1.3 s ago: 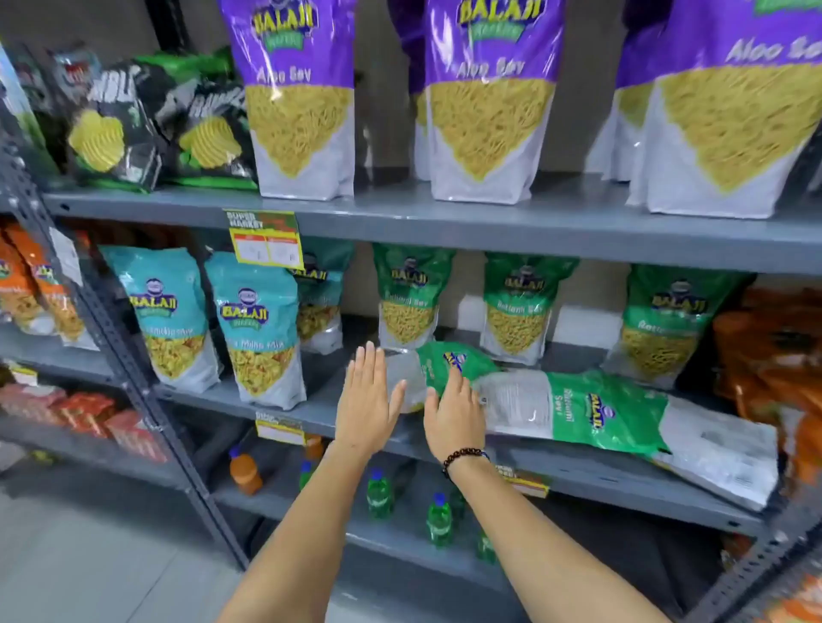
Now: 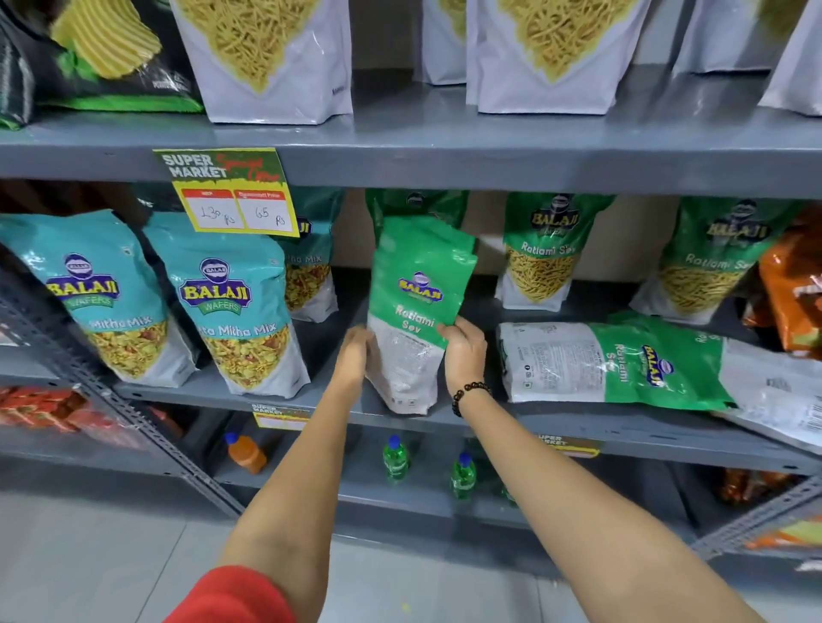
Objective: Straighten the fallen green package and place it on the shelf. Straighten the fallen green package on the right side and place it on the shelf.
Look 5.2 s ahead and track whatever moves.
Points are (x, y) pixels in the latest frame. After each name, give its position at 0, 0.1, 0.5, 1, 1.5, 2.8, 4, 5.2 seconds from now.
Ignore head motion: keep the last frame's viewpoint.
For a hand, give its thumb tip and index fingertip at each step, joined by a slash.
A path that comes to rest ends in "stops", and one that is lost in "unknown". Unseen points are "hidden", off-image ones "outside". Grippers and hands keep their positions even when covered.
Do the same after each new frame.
green Balaji Ratlami Sev package: (414, 315) (403, 309) (401, 298) (404, 304) (400, 305) (379, 329) stops
green Balaji Ratlami Sev package: (610, 365) (610, 365) (610, 365) (610, 365) (610, 365) (610, 365) (577, 308) (569, 305)
left hand: (371, 338)/(381, 346) (373, 338)/(372, 317) (397, 345)/(368, 336) (333, 318)/(377, 332) (388, 346)/(376, 316) (377, 334)/(297, 317) (525, 341)/(515, 354) (542, 323)/(492, 309)
right hand: (437, 328)/(427, 320) (433, 331)/(423, 315) (441, 295)/(446, 334) (372, 366)/(434, 343) (416, 360)/(433, 334) (460, 365)/(481, 346) (612, 304)/(614, 287) (579, 352)/(604, 340)

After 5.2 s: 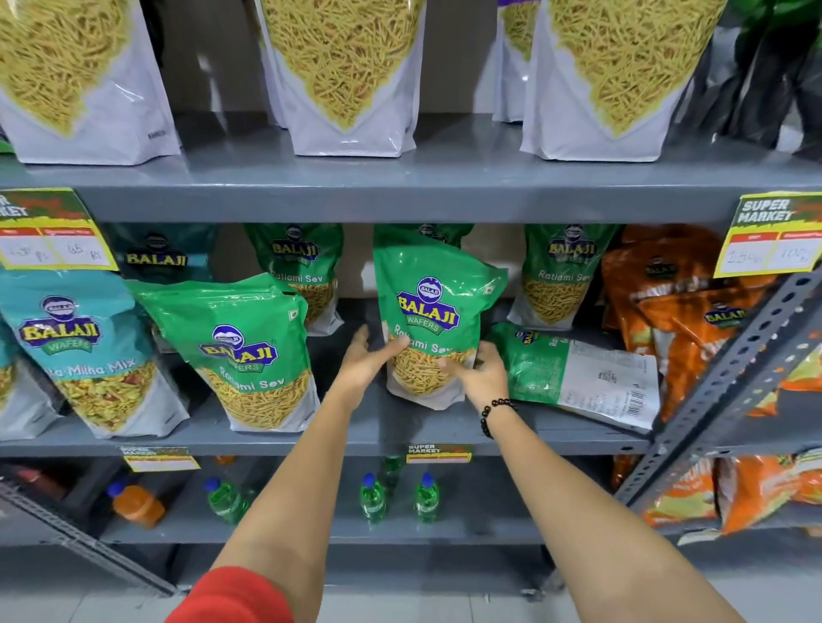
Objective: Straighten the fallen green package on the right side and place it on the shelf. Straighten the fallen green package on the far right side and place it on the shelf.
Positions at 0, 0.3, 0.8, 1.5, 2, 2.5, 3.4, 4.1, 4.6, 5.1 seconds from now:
green Balaji Ratlami Sev package: (433, 321) (428, 329) (430, 345) stops
green Balaji Ratlami Sev package: (572, 375) (572, 375) (572, 375) (572, 375) (572, 374) (562, 371) (594, 318) (594, 327) (618, 346) (623, 347)
left hand: (404, 339)/(369, 329) (421, 369)/(396, 349) (422, 385)/(390, 360) (431, 351)/(396, 350) (541, 367)/(522, 389) (510, 357)/(512, 375) (540, 314)/(559, 333) (591, 365)/(567, 336) (616, 384)/(579, 353) (622, 388)/(581, 356)
right hand: (435, 363)/(462, 350) (446, 360)/(453, 341) (448, 366)/(458, 353) (493, 356)/(497, 358) (592, 356)/(597, 353) (582, 341)/(576, 349) (576, 365)/(591, 344) (630, 336)/(623, 346) (650, 347)/(649, 360) (660, 349)/(664, 361)

